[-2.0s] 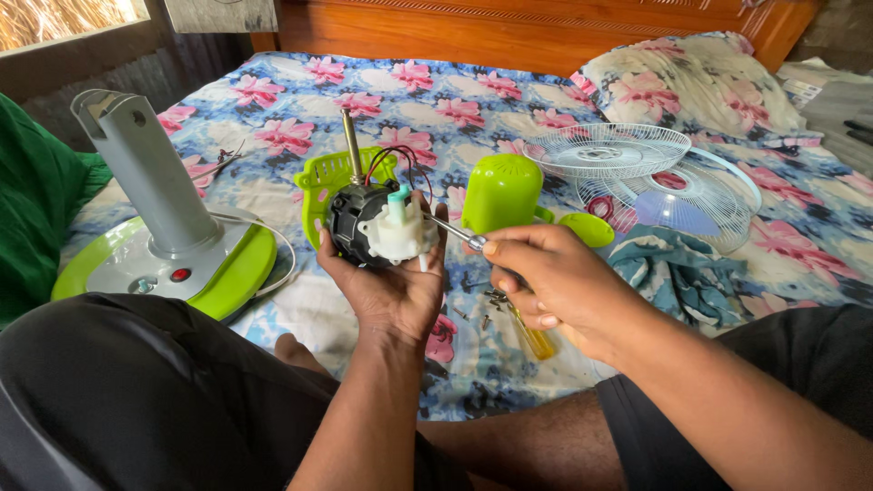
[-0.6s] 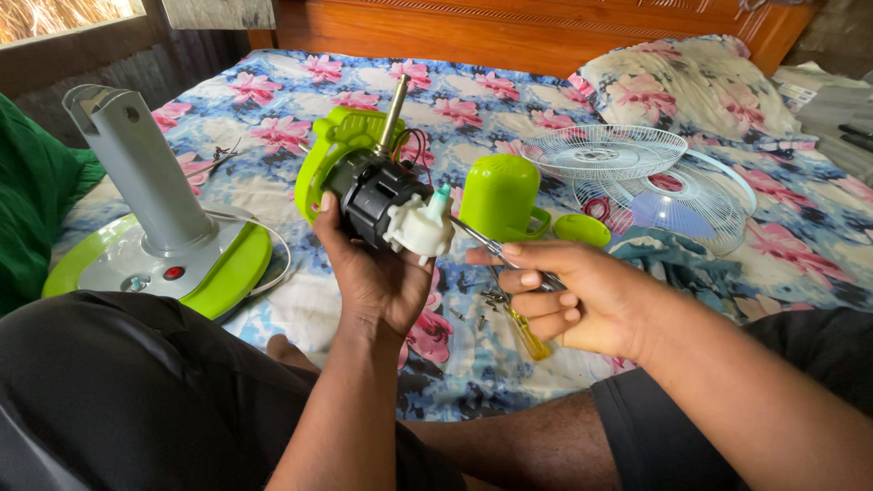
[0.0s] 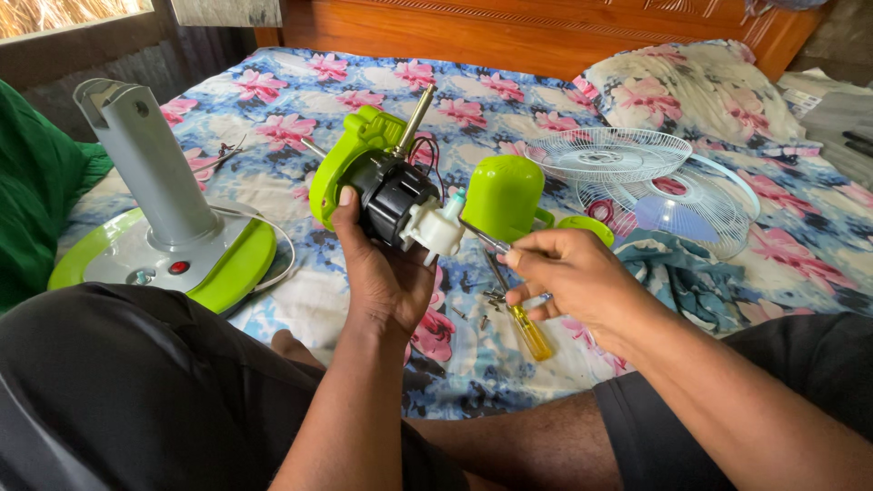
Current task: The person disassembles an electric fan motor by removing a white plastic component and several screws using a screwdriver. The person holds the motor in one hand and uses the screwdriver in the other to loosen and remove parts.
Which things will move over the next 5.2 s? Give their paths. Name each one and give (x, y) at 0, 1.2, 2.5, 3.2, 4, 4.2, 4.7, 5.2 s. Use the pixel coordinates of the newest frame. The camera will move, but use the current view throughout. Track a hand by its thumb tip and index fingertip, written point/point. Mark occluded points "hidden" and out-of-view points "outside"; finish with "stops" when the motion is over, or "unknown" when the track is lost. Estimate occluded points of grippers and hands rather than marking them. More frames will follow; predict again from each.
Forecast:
black fan motor with green mounting plate: (382, 188) (394, 181) (378, 207) (390, 206) (408, 219) (409, 221) (305, 166) (387, 204)
white plastic gearbox with teal knob: (436, 229) (450, 226) (431, 238) (445, 234) (460, 235) (461, 237) (372, 186) (443, 227)
slim clear-handled screwdriver: (502, 248) (516, 247) (496, 243) (512, 240) (519, 240) (520, 240) (520, 232) (504, 234)
left hand: (338, 191)/(394, 178) (351, 187)/(410, 173) (330, 207)/(380, 187) (348, 205)/(400, 200) (379, 210)/(410, 235) (379, 211)/(418, 227) (266, 158)/(323, 146) (364, 185)/(406, 191)
right hand: (513, 259)/(510, 267) (500, 258)/(519, 246) (512, 251)/(498, 272) (528, 240)/(512, 264) (532, 244)/(517, 264) (531, 244)/(517, 266) (531, 235)/(515, 255) (517, 237)/(498, 259)

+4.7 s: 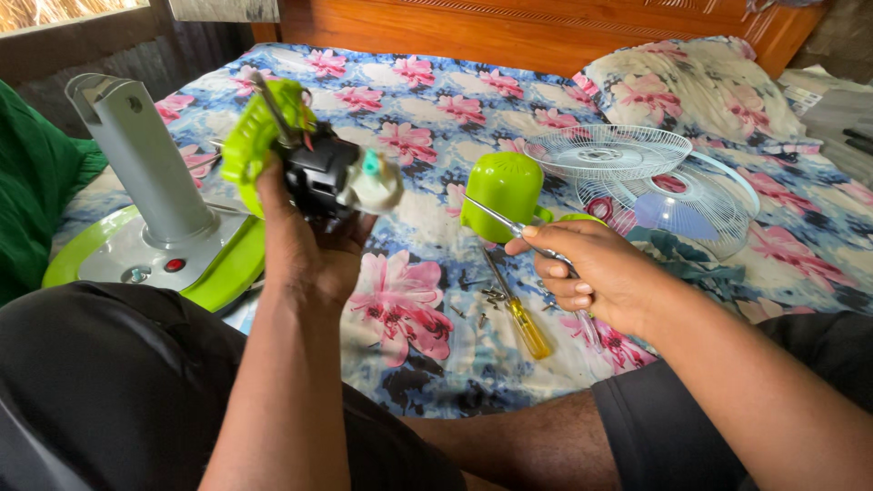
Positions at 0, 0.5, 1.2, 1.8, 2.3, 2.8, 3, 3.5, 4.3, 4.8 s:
black fan motor with green mounting plate: (303, 164) (386, 203) (387, 201) (389, 203) (396, 208) (401, 210) (401, 210) (407, 209) stops
white plastic gearbox with teal knob: (371, 184) (442, 226) (443, 226) (445, 230) (448, 234) (448, 236) (447, 236) (452, 238) stops
slim clear-handled screwdriver: (520, 230) (504, 233) (509, 233) (513, 238) (519, 232) (516, 246) (505, 240) (519, 247) (509, 239) (524, 246)
left hand: (264, 155)/(321, 144) (362, 184)/(405, 189) (362, 183)/(407, 190) (366, 182)/(410, 193) (373, 187)/(412, 198) (378, 185)/(415, 196) (379, 185)/(414, 199) (388, 186)/(418, 199) stops
right hand: (531, 234)/(514, 254) (517, 236)/(498, 258) (524, 235)/(506, 259) (527, 239)/(505, 265) (516, 247)/(519, 228) (512, 263)/(522, 266) (519, 254)/(523, 267) (516, 265)/(536, 251) (523, 249)/(534, 254) (527, 264)/(545, 253)

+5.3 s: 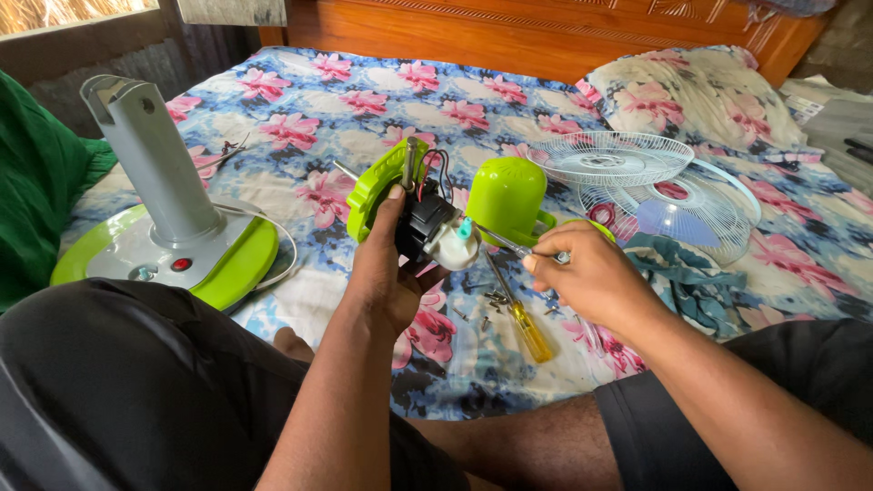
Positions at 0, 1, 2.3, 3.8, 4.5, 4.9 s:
black fan motor with green mounting plate: (415, 214) (417, 213) (418, 216) (448, 227) (467, 242) (467, 244)
white plastic gearbox with teal knob: (457, 244) (459, 242) (457, 249) (479, 268) (486, 291) (486, 291)
left hand: (395, 192)/(423, 204) (398, 189)/(424, 200) (401, 193)/(425, 206) (436, 204)/(453, 220) (465, 219)/(468, 224) (462, 220)/(464, 222)
right hand: (528, 265)/(535, 270) (529, 261)/(528, 279) (531, 278)/(543, 269) (508, 247)/(500, 251) (509, 273)/(514, 285) (510, 275)/(512, 276)

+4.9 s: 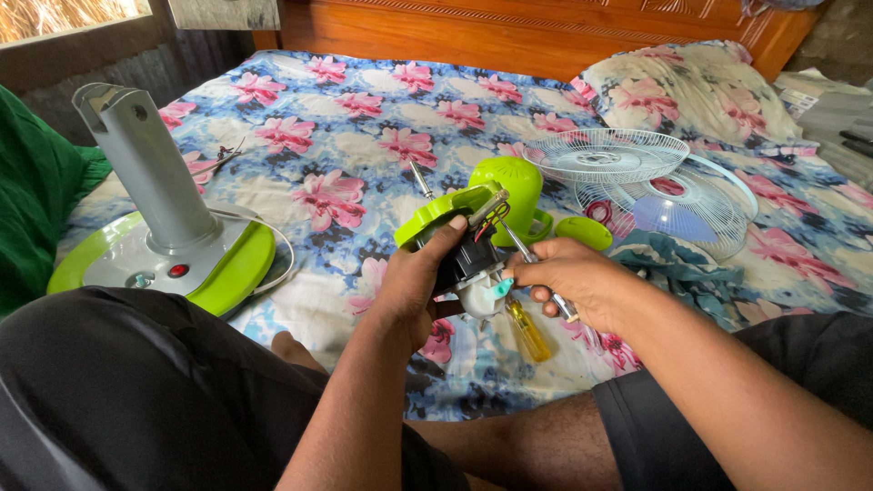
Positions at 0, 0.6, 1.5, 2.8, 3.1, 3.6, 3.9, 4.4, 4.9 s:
black fan motor with green mounting plate: (464, 247) (414, 226) (408, 229) (366, 226) (360, 226) (358, 228) (362, 233) (371, 220) (373, 199)
white plastic gearbox with teal knob: (484, 293) (459, 257) (478, 253) hidden (479, 240) (471, 235) (459, 235) (473, 210) (469, 247)
slim clear-handled screwdriver: (531, 258) (515, 267) (512, 270) (526, 267) (527, 267) (511, 244) (500, 236) (509, 213) (519, 218)
left hand: (459, 223)/(460, 224) (400, 204)/(422, 213) (385, 208)/(418, 219) (326, 232)/(379, 198) (334, 232)/(370, 200) (327, 240)/(370, 203) (335, 242)/(369, 206) (347, 231)/(377, 190) (343, 203)/(400, 170)
right hand: (508, 276)/(510, 277) (494, 265)/(494, 279) (491, 240)/(497, 257) (514, 232)/(497, 249) (507, 244)/(498, 247) (477, 245)/(495, 247) (476, 260)/(498, 228) (486, 242)/(499, 200) (504, 233)/(517, 207)

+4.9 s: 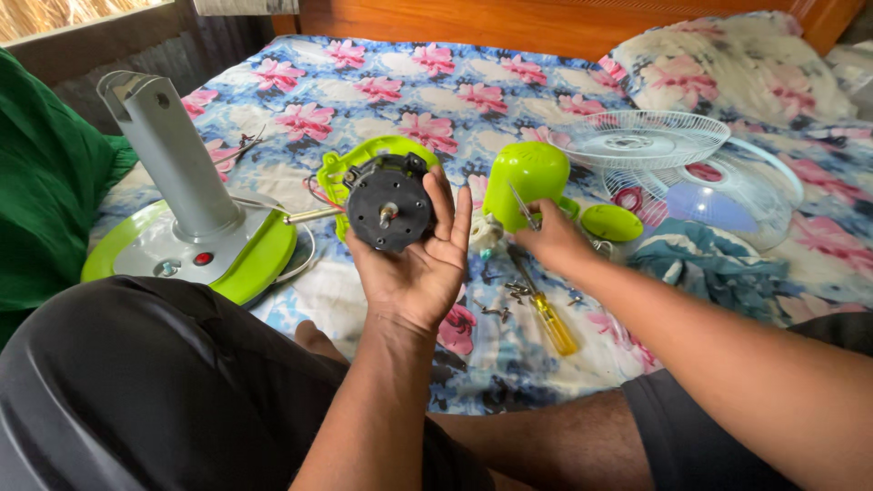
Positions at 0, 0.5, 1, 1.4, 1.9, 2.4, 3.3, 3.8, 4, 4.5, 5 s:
black fan motor with green mounting plate: (385, 198) (382, 198) (413, 215) (420, 219) (421, 218) (422, 219) (423, 218) (435, 222) stops
slim clear-handled screwdriver: (531, 220) (536, 196) (507, 216) (504, 227) (505, 228) (510, 230) (512, 226) (521, 234) (523, 243) (521, 249) (518, 239)
left hand: (354, 201)/(413, 169) (336, 202)/(417, 172) (373, 207)/(423, 198) (384, 206)/(434, 205) (387, 204)/(437, 206) (389, 204)/(442, 206) (393, 201)/(443, 206) (407, 206)/(449, 210) (413, 210)/(454, 214) (403, 210)/(444, 212) (404, 208)/(448, 205)
right hand: (515, 234)/(529, 208) (529, 214)/(522, 184) (527, 225)/(500, 241) (522, 236)/(500, 256) (527, 233)/(501, 254) (532, 236)/(507, 254) (520, 249)/(527, 223) (527, 254)/(506, 260) (544, 229)/(494, 241) (534, 237)/(510, 248) (523, 248)/(521, 237)

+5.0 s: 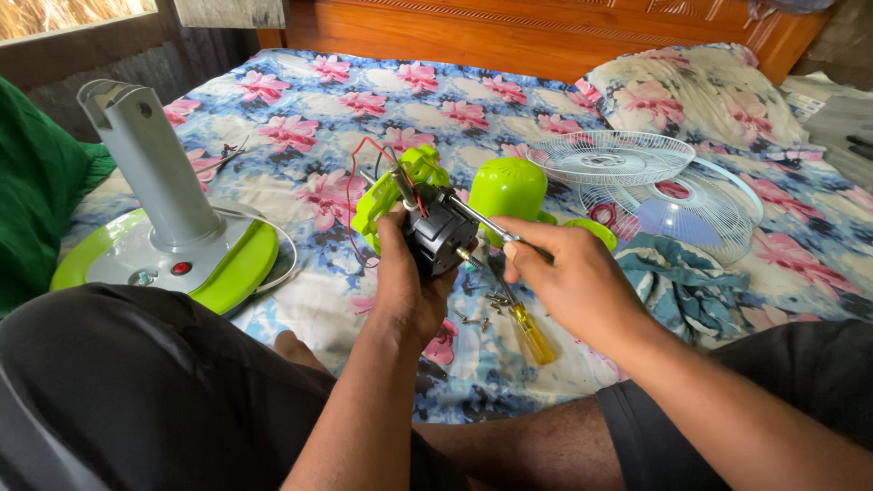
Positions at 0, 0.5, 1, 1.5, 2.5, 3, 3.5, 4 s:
black fan motor with green mounting plate: (427, 222) (428, 219) (428, 218) (430, 219) (439, 222) (433, 223) (379, 223) (421, 227)
slim clear-handled screwdriver: (509, 237) (512, 236) (505, 232) (507, 235) (520, 255) (512, 243) (515, 267) (450, 297)
left hand: (395, 208)/(439, 205) (401, 203)/(443, 202) (402, 205)/(440, 209) (405, 201)/(445, 204) (412, 201)/(451, 215) (407, 208)/(444, 217) (349, 212)/(383, 214) (405, 205)/(416, 216)
right hand: (513, 246)/(512, 236) (518, 235)/(504, 236) (512, 247)/(491, 257) (514, 246)/(505, 247) (519, 249)/(482, 260) (526, 249)/(484, 248) (524, 282)/(516, 285) (514, 256)/(506, 246)

